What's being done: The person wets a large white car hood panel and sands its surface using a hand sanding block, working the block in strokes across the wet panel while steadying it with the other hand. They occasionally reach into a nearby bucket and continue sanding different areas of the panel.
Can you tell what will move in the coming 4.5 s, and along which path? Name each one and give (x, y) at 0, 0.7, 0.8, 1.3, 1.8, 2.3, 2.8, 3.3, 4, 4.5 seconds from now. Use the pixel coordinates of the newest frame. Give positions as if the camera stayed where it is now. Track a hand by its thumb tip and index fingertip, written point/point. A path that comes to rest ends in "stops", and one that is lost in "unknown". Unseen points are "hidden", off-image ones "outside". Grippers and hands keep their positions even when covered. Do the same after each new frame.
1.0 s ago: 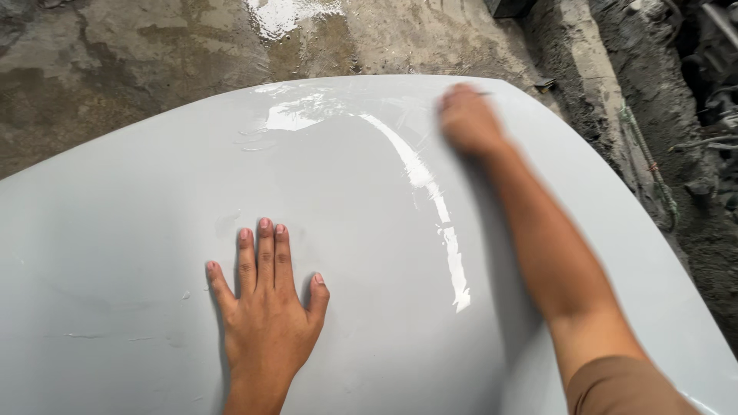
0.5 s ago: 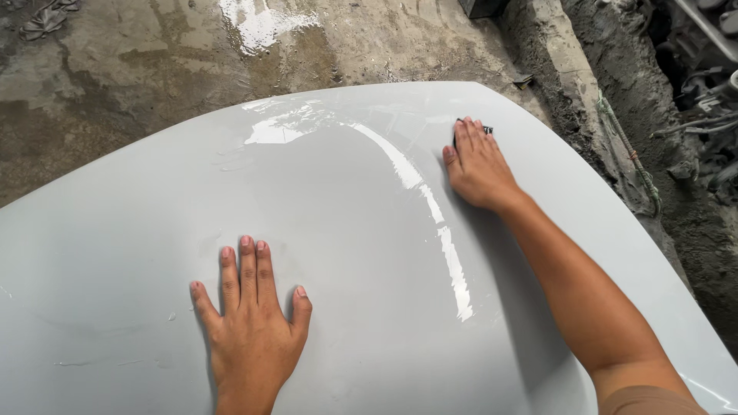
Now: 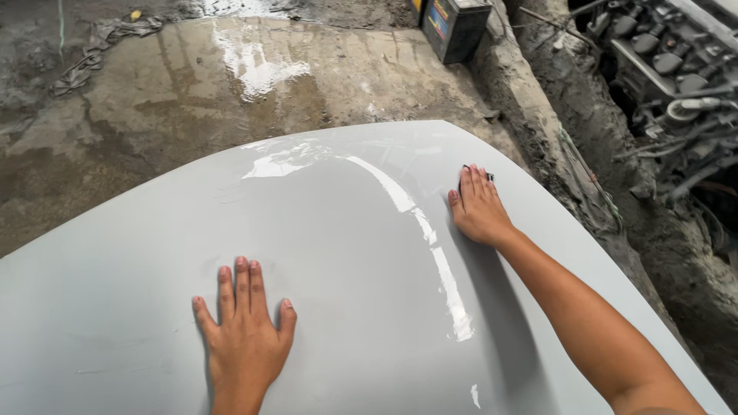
black sanding block: (476, 182) (486, 198) (513, 172) (487, 232) (468, 262) (518, 239) (540, 221) (567, 220) (561, 243) (598, 242)
left hand: (282, 303)/(250, 266) (266, 309)/(234, 269) (265, 309)/(233, 269) (263, 307)/(231, 268) (262, 307)/(231, 266) (265, 305)/(233, 264) stops
right hand: (454, 183)/(470, 161) (462, 201)/(482, 180) (484, 169)/(505, 157) (461, 244)/(485, 218) (439, 276)/(464, 247) (486, 248)/(514, 226) (505, 227)/(535, 211) (537, 213)/(565, 204) (528, 246)/(558, 234) (570, 231)/(599, 225)

